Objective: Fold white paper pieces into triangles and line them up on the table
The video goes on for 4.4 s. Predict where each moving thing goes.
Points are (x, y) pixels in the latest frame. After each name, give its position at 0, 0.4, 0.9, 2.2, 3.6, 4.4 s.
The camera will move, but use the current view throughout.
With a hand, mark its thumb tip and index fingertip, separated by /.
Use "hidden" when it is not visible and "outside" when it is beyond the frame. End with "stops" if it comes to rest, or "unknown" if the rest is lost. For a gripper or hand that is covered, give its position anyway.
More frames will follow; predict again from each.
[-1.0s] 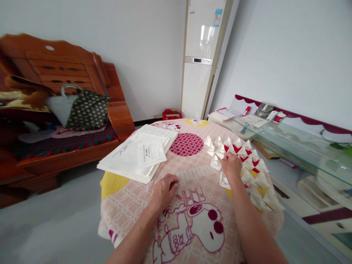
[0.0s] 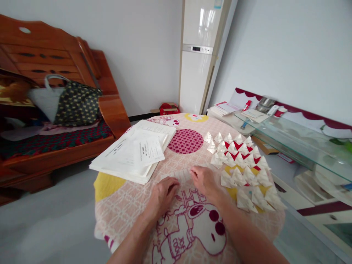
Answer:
small white printed paper slip: (149, 150) (149, 150) (149, 150) (184, 163) (181, 169) (183, 172)
left hand: (177, 186)/(180, 187) (175, 181)/(177, 184) (175, 180)/(175, 184) (180, 171)/(177, 178) (172, 171)/(167, 159) (173, 174)/(167, 160)
right hand: (193, 172)/(193, 178) (191, 174)/(190, 179) (190, 173)/(189, 179) (196, 169)/(192, 168) (194, 171)/(192, 167) (194, 172)/(193, 170)

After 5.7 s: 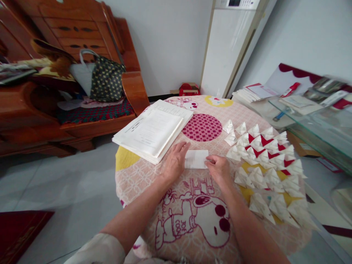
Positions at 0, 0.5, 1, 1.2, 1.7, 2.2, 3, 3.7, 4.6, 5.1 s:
left hand: (183, 158)/(192, 145) (189, 166)/(200, 163) (192, 167)/(200, 164) (193, 166)/(201, 163) (191, 167)/(199, 162) (191, 166)/(199, 162) (188, 167)/(193, 155) (175, 160)/(189, 158) (190, 165)/(193, 165) (190, 163)/(192, 163)
right hand: (206, 162)/(204, 158) (207, 162)/(204, 159) (203, 160)/(198, 161) (201, 164)/(199, 165) (203, 168)/(200, 170) (216, 165)/(214, 167) (202, 166)/(199, 163) (200, 167)/(198, 165) (197, 167)/(194, 169) (213, 164)/(211, 167)

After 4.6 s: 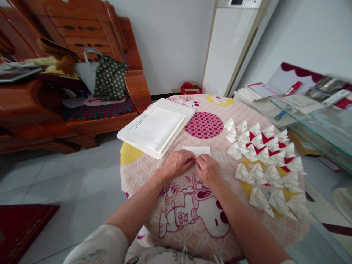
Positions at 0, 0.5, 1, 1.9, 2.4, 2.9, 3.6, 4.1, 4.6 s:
left hand: (192, 161)/(194, 161) (192, 159)/(193, 159) (192, 159)/(193, 159) (186, 157)/(189, 157) (187, 163)/(193, 164) (187, 155)/(186, 158) (185, 154)/(186, 147) stops
right hand: (198, 163)/(195, 165) (215, 160)/(213, 163) (197, 160)/(195, 162) (202, 159)/(198, 162) (205, 165)/(199, 166) (203, 158)/(203, 149) (203, 158)/(200, 155) stops

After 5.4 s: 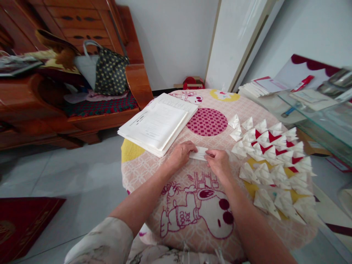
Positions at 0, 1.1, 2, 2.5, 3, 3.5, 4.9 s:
left hand: (191, 151)/(197, 154) (195, 155)/(198, 156) (193, 154)/(198, 155) (193, 154)/(198, 154) (191, 157)/(197, 154) (191, 156)/(197, 154) (198, 159)/(200, 145)
right hand: (206, 156)/(203, 152) (210, 155)/(208, 153) (201, 158)/(198, 160) (209, 160)/(211, 163) (203, 158)/(201, 157) (208, 160)/(203, 156) (206, 155)/(203, 153)

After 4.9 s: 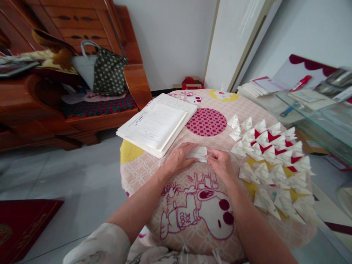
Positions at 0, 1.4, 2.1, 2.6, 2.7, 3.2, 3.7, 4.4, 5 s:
left hand: (198, 159)/(200, 146) (192, 166)/(202, 167) (196, 158)/(195, 160) (195, 156)/(195, 158) stops
right hand: (206, 156)/(203, 153) (213, 159)/(206, 152) (212, 171)/(205, 175) (212, 171)/(208, 178) (213, 171)/(208, 178) (213, 171)/(206, 177) (209, 171)/(203, 175) (210, 172)/(206, 176) (204, 169)/(201, 176)

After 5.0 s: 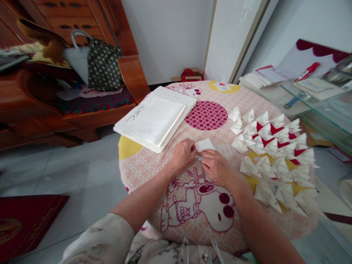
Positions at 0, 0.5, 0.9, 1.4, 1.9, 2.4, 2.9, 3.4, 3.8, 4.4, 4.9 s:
small white printed paper slip: (203, 147) (201, 146) (200, 148) (202, 147) (202, 148) (202, 149) (202, 154) (201, 154) (199, 152) stops
left hand: (194, 149)/(194, 152) (197, 152)/(199, 143) (184, 151)/(196, 143) (191, 153)/(197, 156) (189, 154)/(196, 156) (193, 157)/(197, 155) (194, 157)/(199, 160) (196, 162)/(200, 161) (195, 162)/(198, 162) (193, 166)/(202, 168) (193, 165)/(202, 166)
right hand: (203, 163)/(201, 170) (204, 164)/(206, 173) (204, 163)/(207, 173) (202, 164)/(197, 164) (205, 164)/(206, 171) (214, 160)/(203, 157) (210, 163)/(205, 168) (208, 157)/(206, 162) (204, 153)/(202, 159) stops

